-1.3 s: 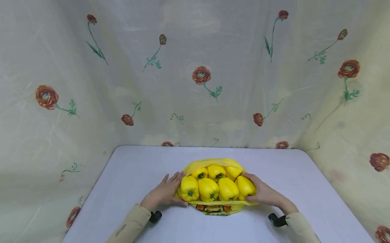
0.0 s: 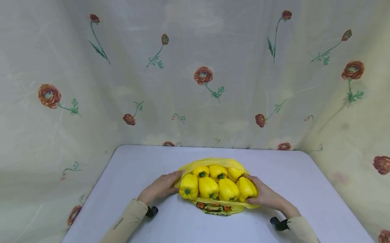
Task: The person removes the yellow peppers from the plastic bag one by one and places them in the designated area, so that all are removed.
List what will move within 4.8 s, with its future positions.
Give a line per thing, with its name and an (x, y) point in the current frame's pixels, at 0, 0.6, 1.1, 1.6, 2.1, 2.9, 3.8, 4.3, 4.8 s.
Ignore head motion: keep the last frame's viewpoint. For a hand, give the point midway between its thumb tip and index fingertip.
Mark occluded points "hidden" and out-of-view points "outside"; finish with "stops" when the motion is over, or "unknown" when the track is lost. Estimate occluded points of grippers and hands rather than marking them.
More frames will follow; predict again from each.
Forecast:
yellow plastic bag: (216, 188) (217, 187) (216, 188) (216, 188) (216, 188) (221, 196) (216, 193) stops
yellow bell pepper: (247, 188) (247, 189) (247, 189) (247, 190) (247, 191) (253, 198) (247, 196) stops
yellow bell pepper: (189, 186) (189, 187) (189, 187) (189, 188) (189, 188) (193, 196) (186, 191) stops
left hand: (187, 177) (187, 176) (186, 178) (187, 180) (187, 180) (194, 187) (186, 182) stops
right hand: (245, 183) (245, 183) (245, 183) (245, 183) (245, 186) (250, 191) (244, 189) stops

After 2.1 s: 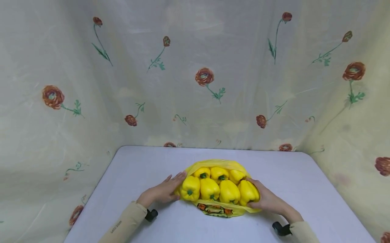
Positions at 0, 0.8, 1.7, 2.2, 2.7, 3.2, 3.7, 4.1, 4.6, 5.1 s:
yellow plastic bag: (218, 189) (223, 197) (217, 194) stops
yellow bell pepper: (249, 192) (254, 199) (248, 197) stops
yellow bell pepper: (190, 188) (194, 197) (187, 192) stops
left hand: (188, 181) (195, 188) (188, 183) (188, 183) (189, 183) (188, 183) (188, 183) (188, 183) (186, 181) unknown

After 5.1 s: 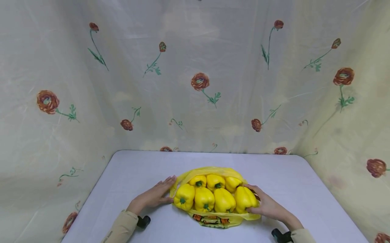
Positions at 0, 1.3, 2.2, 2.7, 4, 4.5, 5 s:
yellow bell pepper: (246, 200) (246, 200) (245, 200) (245, 199) (246, 195) (247, 191) (252, 184)
right hand: (245, 191) (245, 192) (245, 191) (245, 191) (246, 185) (247, 182) (252, 177)

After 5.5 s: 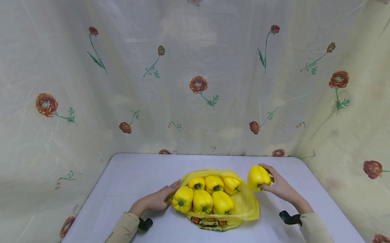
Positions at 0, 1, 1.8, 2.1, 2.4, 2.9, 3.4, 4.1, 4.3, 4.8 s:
right hand: (259, 171) (263, 172) (263, 175) (263, 174) (265, 173) (268, 171) (264, 165) (237, 170) (230, 171) (210, 178)

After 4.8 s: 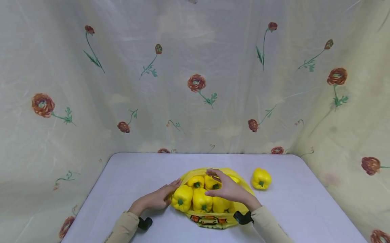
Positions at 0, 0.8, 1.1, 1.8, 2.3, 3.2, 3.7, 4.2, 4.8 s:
yellow bell pepper: (182, 198) (182, 198) (182, 198) (182, 198) (182, 198) (185, 195) (187, 192) (190, 190) (204, 182)
right hand: (210, 177) (194, 187) (193, 187) (190, 189) (189, 190) (191, 187) (194, 185) (196, 183) (209, 175)

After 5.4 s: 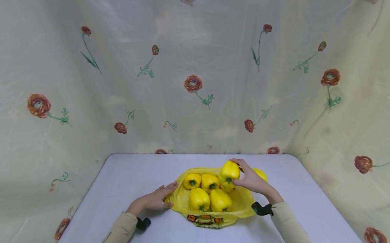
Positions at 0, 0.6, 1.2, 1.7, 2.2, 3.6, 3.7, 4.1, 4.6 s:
yellow bell pepper: (230, 173) (255, 169) (274, 172) (278, 176) (280, 182) (277, 184) stops
right hand: (232, 168) (257, 164) (274, 166) (278, 169) (279, 174) stops

